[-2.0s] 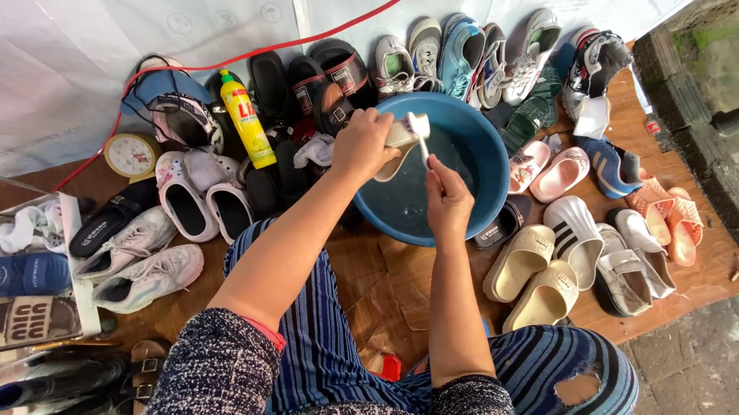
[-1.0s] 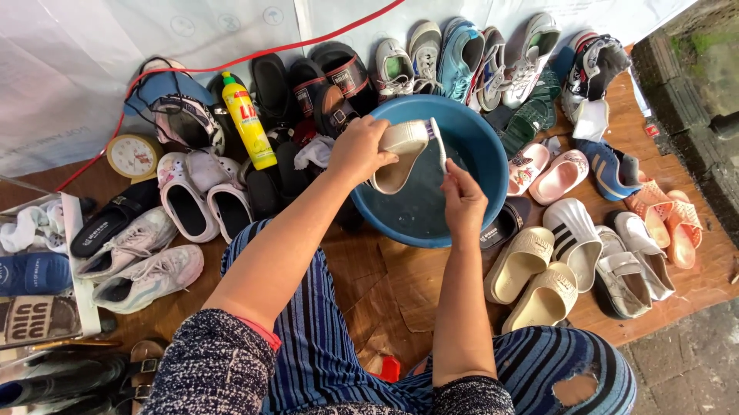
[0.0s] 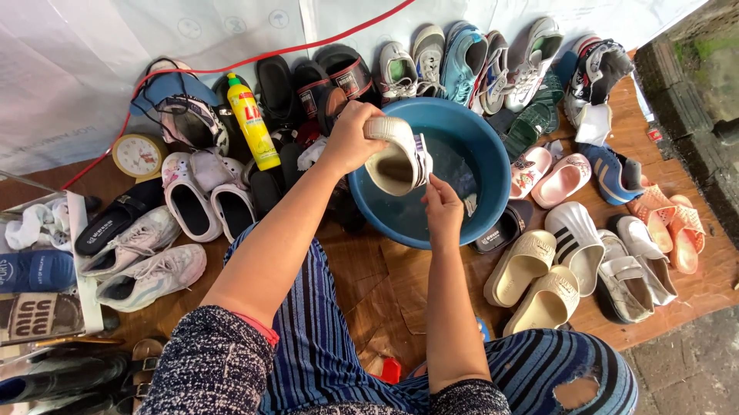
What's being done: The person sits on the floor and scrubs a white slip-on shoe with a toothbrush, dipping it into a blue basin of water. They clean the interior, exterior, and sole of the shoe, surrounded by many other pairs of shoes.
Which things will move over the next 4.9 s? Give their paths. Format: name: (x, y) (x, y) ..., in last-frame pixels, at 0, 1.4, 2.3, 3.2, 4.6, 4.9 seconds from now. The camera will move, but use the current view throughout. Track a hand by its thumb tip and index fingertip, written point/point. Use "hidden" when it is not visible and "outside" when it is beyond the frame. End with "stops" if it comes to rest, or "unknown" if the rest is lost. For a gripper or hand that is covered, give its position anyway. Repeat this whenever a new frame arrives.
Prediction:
white slip-on shoe with black stripes: (396, 156) (403, 166) (400, 151) (402, 199) (437, 178) (439, 177)
white and purple toothbrush: (425, 165) (397, 164) (416, 158) (426, 152) (411, 167) (423, 164)
left hand: (386, 146)/(382, 117) (380, 151)/(378, 134) (370, 141)/(369, 119) (410, 166)/(415, 169) (412, 171)/(422, 168) (425, 175)/(429, 143)
right hand: (430, 188)/(430, 175) (403, 188)/(402, 167) (415, 188)/(421, 169) (435, 183)/(434, 172) (440, 188)/(462, 178) (437, 188)/(455, 181)

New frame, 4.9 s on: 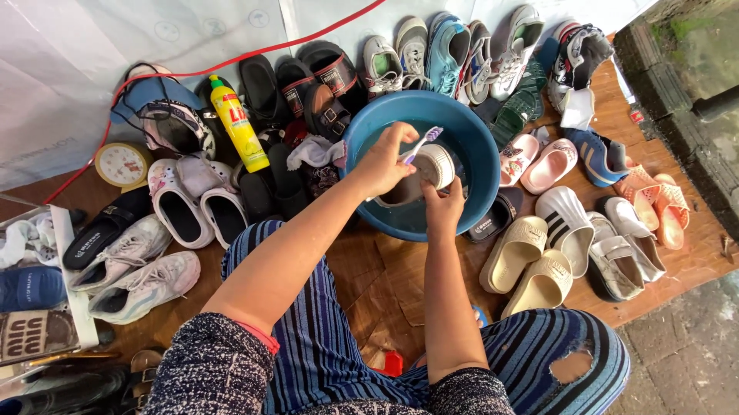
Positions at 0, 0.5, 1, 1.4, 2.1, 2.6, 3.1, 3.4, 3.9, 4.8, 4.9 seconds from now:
white and purple toothbrush: (408, 158) (416, 167) (433, 168) (404, 154) (417, 159) (413, 154) (404, 150) (436, 177) (427, 168) (426, 164) (405, 154)
left hand: (409, 169)/(412, 137) (410, 176)/(420, 161) (410, 180)/(436, 166) (392, 168)/(415, 153) (399, 173)/(419, 156) (398, 165)/(413, 151) (391, 163)/(404, 147) (410, 187)/(434, 170) (404, 178)/(427, 155) (402, 174)/(423, 156) (391, 165)/(403, 149)
right hand: (424, 181)/(441, 173) (432, 180)/(448, 175) (439, 179)/(454, 178) stops

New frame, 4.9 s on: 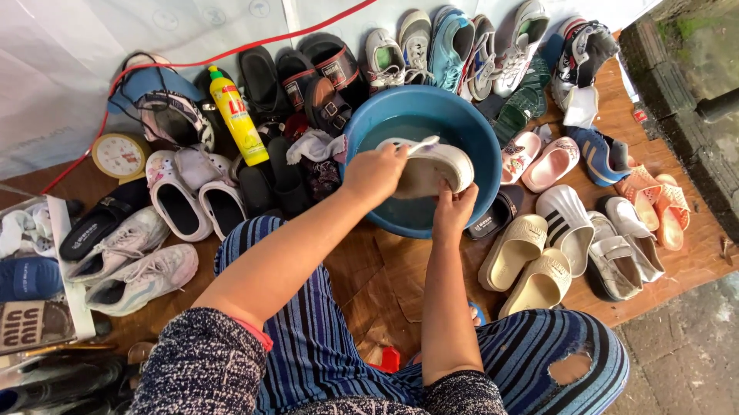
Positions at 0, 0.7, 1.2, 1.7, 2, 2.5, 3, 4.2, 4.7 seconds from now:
white slip-on shoe with black stripes: (428, 167) (424, 161) (428, 161) (459, 163) (458, 157) (459, 155) (464, 155) (431, 167) (431, 163)
white and purple toothbrush: (408, 151) (411, 150) (378, 138) (379, 170) (389, 182) (404, 201) (399, 212) (417, 147) (407, 143)
left hand: (393, 162)/(406, 146) (394, 164)/(408, 148) (373, 151)/(380, 139) (375, 169)/(369, 177) (392, 196)/(388, 198) (395, 194)/(392, 202) (391, 199)/(386, 208) (401, 151)/(404, 148) (394, 147)/(393, 151)
right hand: (446, 178)/(458, 178) (445, 177)/(457, 179) (451, 178)/(463, 179) (494, 180)/(494, 189) (498, 183)/(493, 188) (496, 180)/(494, 186) (494, 178)/(500, 184) (448, 177)/(463, 178) (449, 174)/(463, 175)

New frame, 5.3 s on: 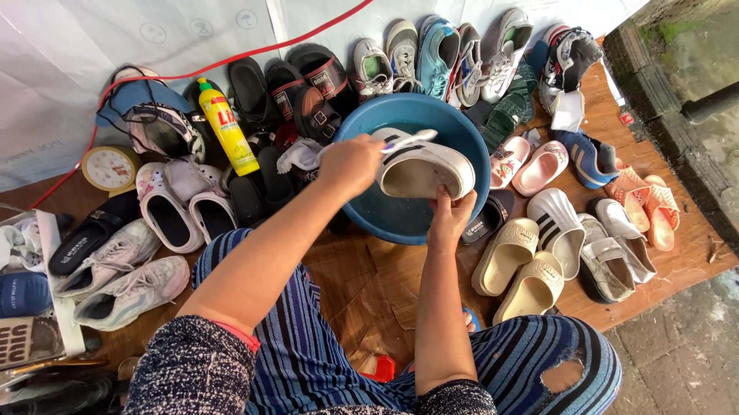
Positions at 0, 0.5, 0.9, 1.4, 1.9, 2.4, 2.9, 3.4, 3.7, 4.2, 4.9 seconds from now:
white slip-on shoe with black stripes: (424, 166) (421, 163) (424, 161) (427, 160) (426, 160) (450, 159) (449, 163) (442, 168) (452, 169) (439, 172) (453, 159)
white and purple toothbrush: (391, 145) (377, 140) (399, 150) (395, 147) (366, 128) (368, 178) (381, 203) (377, 144) (396, 146) (410, 148) (426, 142)
left hand: (377, 152)/(378, 155) (366, 144)/(365, 150) (383, 157)/(380, 162) (381, 154)/(375, 160) (351, 136)/(350, 144) (358, 180)/(356, 186) (368, 196)/(366, 203) (354, 151)/(362, 155) (375, 160)/(383, 149) (387, 163)/(399, 147) (412, 160)/(417, 146)
right hand: (442, 182)/(455, 184) (442, 181)/(457, 180) (444, 180)/(458, 180) (447, 181)/(463, 181) (456, 184)/(472, 181) (474, 185)/(506, 184) (474, 185)/(499, 184) (463, 162)/(482, 146) (473, 164)/(488, 145) (466, 163)/(482, 146) (475, 156)/(495, 138)

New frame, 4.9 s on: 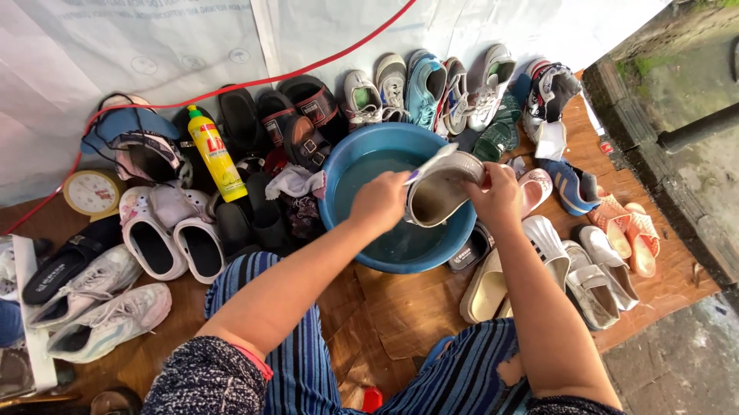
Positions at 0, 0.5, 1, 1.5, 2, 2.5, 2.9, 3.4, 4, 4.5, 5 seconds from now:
white slip-on shoe with black stripes: (442, 188) (444, 186) (440, 194) (437, 193) (436, 201) (438, 202) (437, 200) (439, 197) (441, 194) (452, 193) (453, 196)
white and purple toothbrush: (417, 173) (412, 171) (405, 185) (409, 178) (419, 178) (390, 178) (416, 180) (398, 167) (408, 175) (382, 206) (395, 233)
left hand: (403, 190)/(409, 177) (398, 186)/(399, 184) (392, 192)/(394, 195) (395, 189)/(399, 185) (399, 185)/(404, 180) (376, 180)/(380, 180) (397, 185)/(403, 182) (382, 178)/(382, 176) (395, 188)/(396, 181) (367, 209)/(363, 216) (381, 230)/(378, 237)

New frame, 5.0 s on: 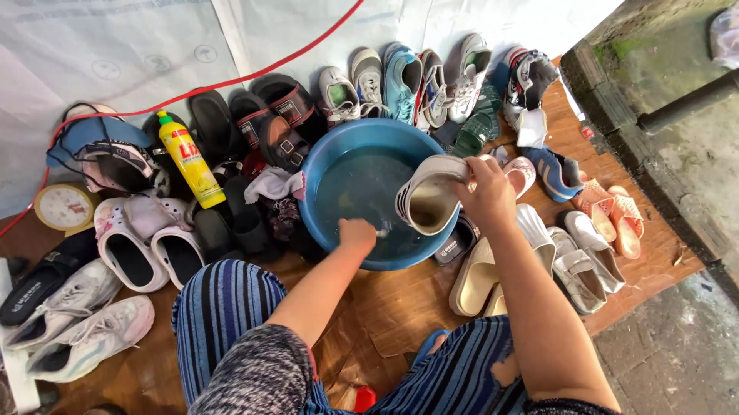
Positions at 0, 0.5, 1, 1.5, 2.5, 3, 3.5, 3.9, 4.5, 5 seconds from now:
white and purple toothbrush: (379, 233) (406, 183) (377, 188) (387, 205) (379, 220) (388, 205) (400, 183) (387, 210) (383, 207) (390, 204)
left hand: (364, 231)/(362, 238) (390, 200)/(391, 192) (364, 203)/(365, 196) (377, 221)/(379, 217) (368, 237)/(369, 238) (365, 245)/(357, 249) (390, 202)/(392, 198) (378, 223)/(381, 225) (377, 222)/(379, 224) (384, 217)/(382, 214)

